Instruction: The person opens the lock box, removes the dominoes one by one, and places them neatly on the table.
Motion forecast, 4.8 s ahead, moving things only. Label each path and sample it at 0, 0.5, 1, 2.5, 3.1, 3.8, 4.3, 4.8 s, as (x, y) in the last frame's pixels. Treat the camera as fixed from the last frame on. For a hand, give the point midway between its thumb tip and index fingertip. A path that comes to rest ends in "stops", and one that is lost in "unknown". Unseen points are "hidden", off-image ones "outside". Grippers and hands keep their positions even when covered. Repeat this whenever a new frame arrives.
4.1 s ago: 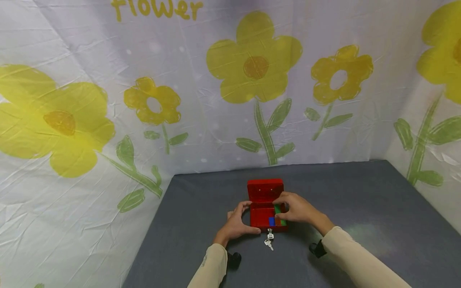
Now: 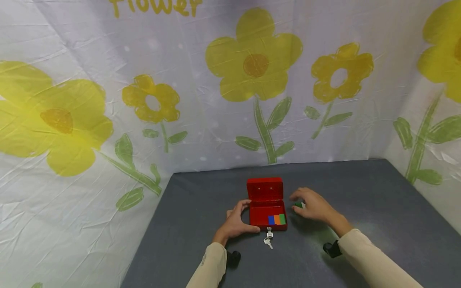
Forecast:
right hand: (287, 203) (274, 207) (266, 214) (265, 218) (263, 215) (262, 207) (264, 214) (265, 218)

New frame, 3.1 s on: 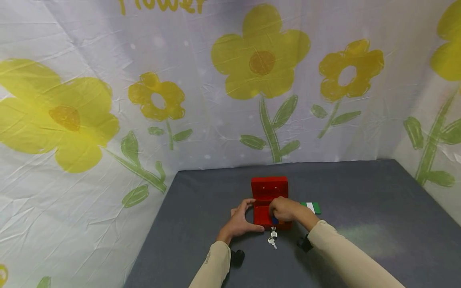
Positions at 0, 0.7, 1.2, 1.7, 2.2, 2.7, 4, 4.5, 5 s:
blue domino: (274, 220) (274, 218) (274, 219) (275, 217) (274, 217) (274, 216) (274, 213) (274, 210) (279, 208)

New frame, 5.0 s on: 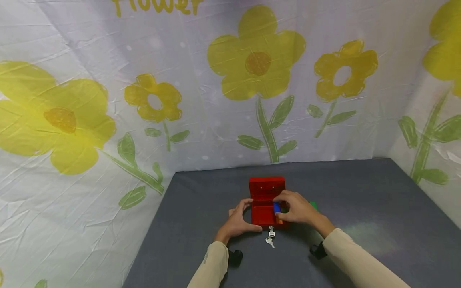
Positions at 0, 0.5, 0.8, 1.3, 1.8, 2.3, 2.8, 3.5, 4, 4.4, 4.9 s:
blue domino: (277, 208) (283, 205) (286, 205) (295, 204) (308, 203) (317, 204) stops
right hand: (270, 208) (276, 206) (279, 205) (289, 203) (301, 202) (310, 202) (312, 204) (312, 206) (309, 202) (300, 201) (287, 205)

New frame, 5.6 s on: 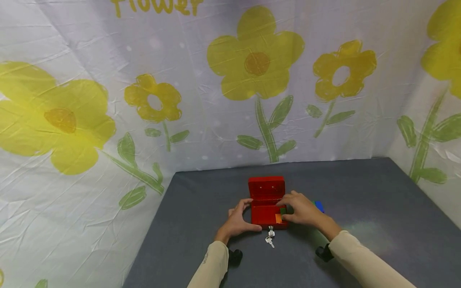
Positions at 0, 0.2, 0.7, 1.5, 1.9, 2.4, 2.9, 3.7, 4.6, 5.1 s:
orange domino: (278, 218) (278, 218) (278, 218) (277, 216) (277, 215) (277, 215) (277, 215) (277, 212) (281, 207) (287, 205)

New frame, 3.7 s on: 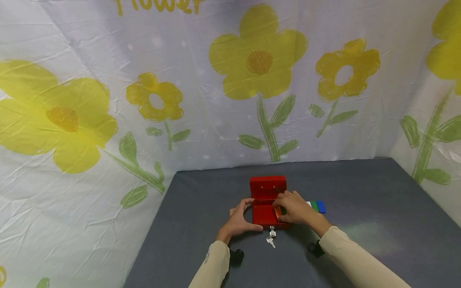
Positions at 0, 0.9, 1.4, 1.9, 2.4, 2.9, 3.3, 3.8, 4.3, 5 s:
orange domino: (278, 212) (283, 207) (288, 205) (297, 206) (306, 206) (316, 205) (324, 205) (328, 205) (328, 206) hidden
right hand: (271, 212) (276, 207) (281, 205) (290, 205) (299, 205) (307, 204) (315, 205) (318, 205) (318, 205) (302, 201)

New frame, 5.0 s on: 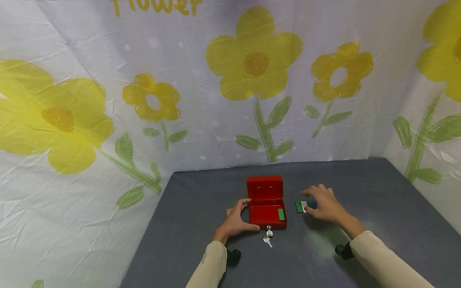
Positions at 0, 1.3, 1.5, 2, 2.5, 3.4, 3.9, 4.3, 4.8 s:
right hand: (298, 200) (275, 208) (273, 208) (272, 211) (273, 215) (276, 216) (273, 215) (270, 214) (269, 212)

